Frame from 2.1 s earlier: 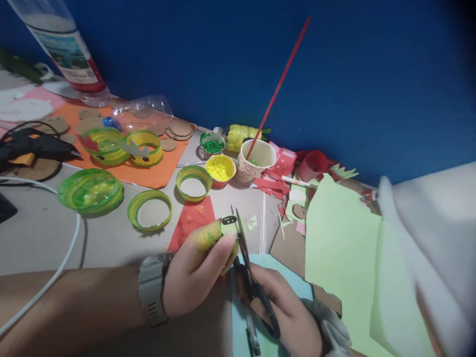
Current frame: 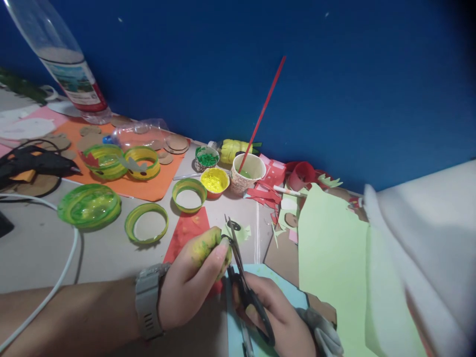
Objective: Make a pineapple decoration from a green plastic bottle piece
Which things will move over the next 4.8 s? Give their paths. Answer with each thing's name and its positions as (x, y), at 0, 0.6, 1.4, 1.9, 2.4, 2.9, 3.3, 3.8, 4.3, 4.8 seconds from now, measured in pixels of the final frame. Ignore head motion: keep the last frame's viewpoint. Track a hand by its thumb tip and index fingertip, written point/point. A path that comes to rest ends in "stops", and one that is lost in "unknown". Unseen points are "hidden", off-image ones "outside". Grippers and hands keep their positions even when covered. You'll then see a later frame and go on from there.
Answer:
small light green paper piece with drawn eye: (234, 231) (233, 232) (235, 233) (235, 233) (235, 233) (236, 236) (238, 238) stops
left hand: (224, 242)/(223, 267) (220, 242)/(219, 266) (221, 238)/(218, 263) (220, 238)/(221, 259) (218, 239)/(226, 233) (222, 239)/(227, 256) (222, 240)/(223, 259) (222, 240)/(224, 261) (222, 238)/(227, 255) (221, 241)/(228, 251)
right hand: (245, 302)/(245, 312) (241, 300)/(246, 311) (236, 296)/(248, 309) (235, 295)/(253, 310) (233, 297)/(252, 310) (236, 296)/(244, 310) (238, 299)/(241, 311) (237, 298)/(243, 311) (237, 298)/(244, 312) (234, 300)/(240, 313)

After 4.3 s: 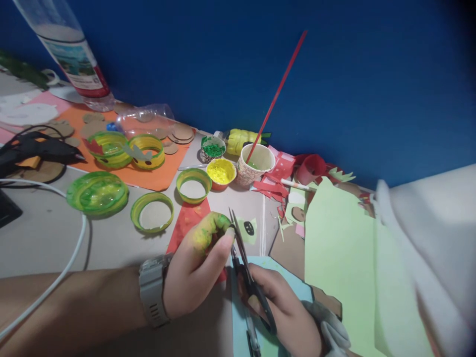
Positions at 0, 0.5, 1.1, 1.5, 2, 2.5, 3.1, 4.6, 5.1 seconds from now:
small light green paper piece with drawn eye: (248, 231) (248, 230) (250, 229) (253, 227) (255, 227) (252, 229) (252, 230) (233, 244) (232, 242)
left hand: (230, 228)/(235, 246) (228, 231)/(236, 241) (232, 226)/(232, 245) (239, 220)/(229, 236) (240, 223)/(229, 240) (239, 224)/(228, 241) (239, 225)/(233, 238) (220, 240)/(214, 258) (218, 239)/(211, 257)
right hand: (246, 288)/(250, 301) (242, 290)/(247, 302) (244, 284)/(250, 299) (252, 285)/(255, 299) (248, 284)/(251, 298) (248, 285)/(248, 300) (242, 281)/(246, 293) (235, 295)/(231, 303) (236, 296)/(232, 302)

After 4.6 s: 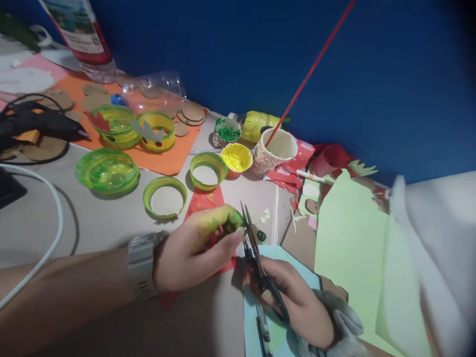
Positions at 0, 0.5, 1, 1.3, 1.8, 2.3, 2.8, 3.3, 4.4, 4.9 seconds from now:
black-handled scissors: (258, 261) (257, 260) (258, 259) (257, 259) (257, 262) (255, 260) (256, 259) (255, 259) (255, 260) (280, 245)
small light green paper piece with drawn eye: (257, 235) (257, 233) (257, 234) (256, 235) (255, 240) (253, 237) (250, 238) (248, 237) (240, 233) (237, 222)
tiny black paper eye cutout: hidden hidden hidden hidden hidden hidden hidden hidden (237, 226) (251, 242)
left hand: (243, 230)/(236, 248) (241, 230)/(233, 247) (240, 230)/(236, 246) (238, 229)/(235, 246) (239, 232)/(231, 250) (239, 228)/(229, 248) (239, 230)/(233, 247) (235, 226)/(235, 242) (235, 226)/(230, 243) (242, 247)/(237, 254)
right hand: (257, 286)/(246, 291) (258, 287)/(248, 290) (257, 289)/(258, 293) (257, 291)/(259, 296) (255, 290)/(259, 296) (250, 282)/(259, 293) (253, 287)/(257, 293) (253, 288)/(256, 293) (252, 287)/(262, 294) (279, 268)/(263, 274)

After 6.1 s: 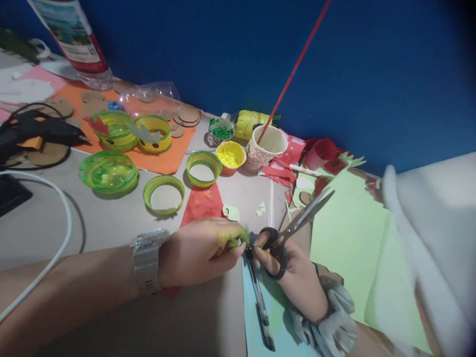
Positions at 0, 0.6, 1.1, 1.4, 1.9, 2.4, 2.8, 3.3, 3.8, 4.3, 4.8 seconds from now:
black-handled scissors: (283, 236) (289, 226) (308, 221) (294, 178) (254, 202) (245, 199) (266, 208) (257, 209) (250, 222) (251, 222) (248, 224)
small light green paper piece with drawn eye: (231, 212) (231, 212) (231, 212) (231, 212) (225, 198) (231, 209) (237, 219) (241, 199) (235, 189) (235, 198) (230, 201)
tiny black paper eye cutout: (248, 246) (256, 236) (265, 233) (270, 189) hidden hidden hidden (268, 188) stops
left hand: (237, 247)/(232, 254) (230, 228)/(235, 220) (233, 227)/(240, 200) (236, 229)/(241, 205) (227, 222)/(234, 204) (223, 219)/(231, 209) (238, 226)/(231, 229) (235, 207)/(235, 228) (232, 202)/(236, 221) (236, 209)/(238, 232) (233, 208)/(232, 233)
right hand: (253, 247)/(254, 249) (260, 236)/(261, 242) (270, 234)/(271, 238) (276, 189)/(275, 191) (258, 210)/(255, 202) (248, 212)/(251, 207) (243, 231)/(253, 230) (271, 242)/(247, 240) (261, 252)/(244, 244) (261, 246)/(250, 244) (249, 248)/(247, 247)

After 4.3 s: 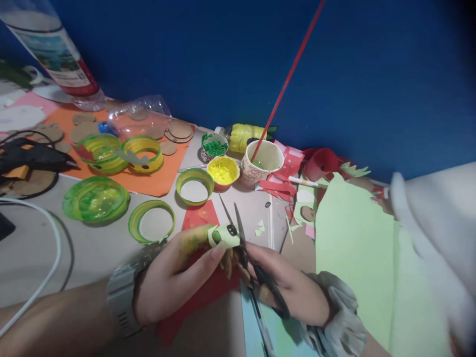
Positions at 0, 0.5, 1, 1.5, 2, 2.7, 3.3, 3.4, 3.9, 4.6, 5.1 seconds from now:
left hand: (228, 242)/(231, 269) (224, 240)/(224, 271) (223, 239)/(222, 269) (222, 240)/(216, 266) (223, 241)/(216, 266) (223, 241)/(219, 269) (223, 240)/(217, 268) (222, 240)/(217, 268) (219, 239)/(217, 270) (218, 238)/(218, 265) (217, 238)/(216, 266)
right hand: (255, 292)/(246, 277) (243, 291)/(244, 280) (248, 293)/(243, 282) (246, 286)/(241, 280) (241, 283)/(240, 280) (237, 281)/(245, 282) (236, 284)/(241, 280) (235, 285)/(241, 279) (239, 281)/(243, 282) stops

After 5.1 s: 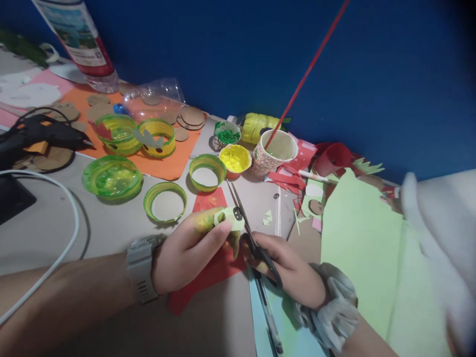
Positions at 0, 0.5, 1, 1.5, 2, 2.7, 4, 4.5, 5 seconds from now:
small light green paper piece with drawn eye: (230, 218) (229, 218) (226, 219) (226, 221) (225, 220) (225, 221) (221, 210) (223, 215) (223, 219)
right hand: (252, 261)/(254, 266) (252, 261)/(255, 266) (250, 261)/(253, 267) (255, 267)/(252, 267) (254, 269)/(252, 268) (253, 265)/(254, 268) (251, 263)/(256, 268) (263, 276)/(254, 269) (261, 277)/(256, 271)

